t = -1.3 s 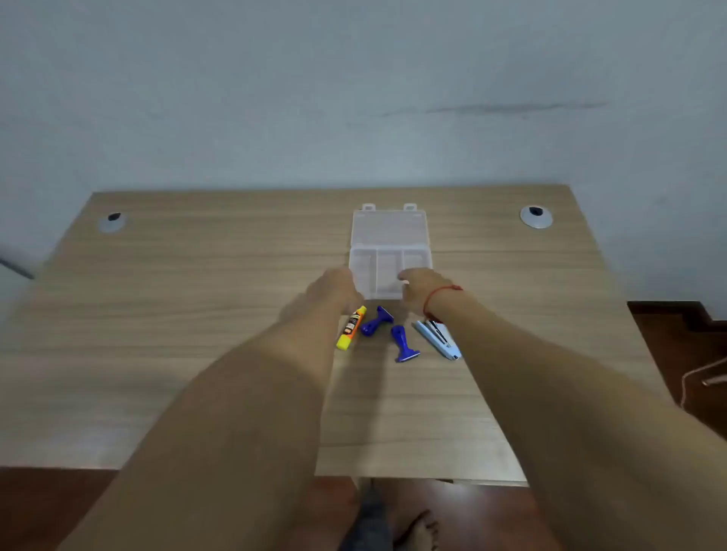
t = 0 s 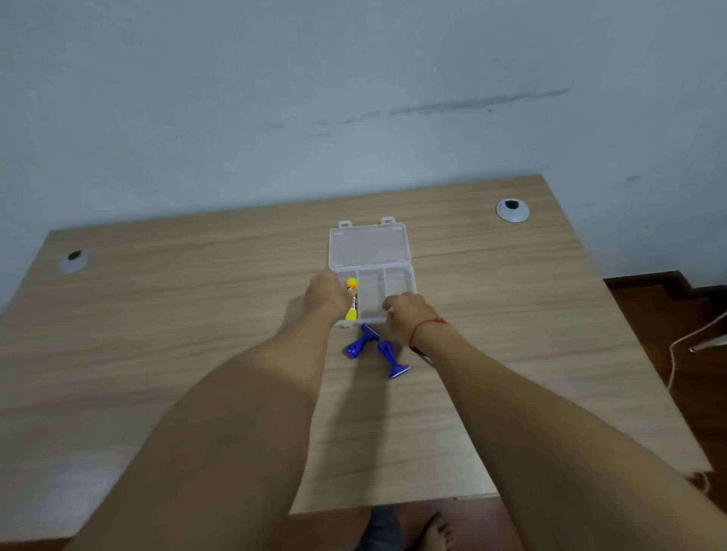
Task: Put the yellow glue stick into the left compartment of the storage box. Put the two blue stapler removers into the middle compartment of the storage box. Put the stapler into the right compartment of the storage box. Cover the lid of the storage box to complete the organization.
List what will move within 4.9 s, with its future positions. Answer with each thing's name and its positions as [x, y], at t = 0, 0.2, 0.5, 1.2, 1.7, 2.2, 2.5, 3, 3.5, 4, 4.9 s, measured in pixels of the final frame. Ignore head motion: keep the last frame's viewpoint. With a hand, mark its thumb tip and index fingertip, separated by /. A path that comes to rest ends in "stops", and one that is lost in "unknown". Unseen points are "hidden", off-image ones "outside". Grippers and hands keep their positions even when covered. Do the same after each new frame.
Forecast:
blue staple remover: [361, 341] [361, 341] [366, 346] [366, 280] [366, 286] stops
blue staple remover: [392, 359] [392, 359] [388, 362] [379, 296] stops
light blue stapler: [419, 346] [419, 346] [419, 346] [419, 346] [419, 346] [419, 346] [419, 346] [419, 349] [401, 286] stops
clear plastic storage box lid: [369, 244] [369, 244] [369, 244] [369, 244] [369, 244] [369, 244] [369, 244] [369, 244] [369, 244] [366, 241] [373, 280]
left hand: [349, 290]/[342, 290] [361, 336]/[353, 337] [368, 348]/[362, 352] [373, 281]/[363, 285] [364, 278]/[356, 284] [349, 287]/[331, 282] [339, 300]/[330, 287] [342, 310]/[334, 297] [338, 279]/[339, 275] [329, 260]/[325, 266] [348, 267]/[335, 277]
right hand: [389, 317]/[385, 307] [390, 345]/[398, 332] [397, 367]/[401, 350] [371, 303]/[392, 295] [374, 296]/[388, 299] [372, 313]/[387, 307] [407, 302]/[409, 304] [424, 360]/[429, 342] [391, 287]/[408, 277] [405, 245]/[412, 250] [403, 262]/[411, 281]

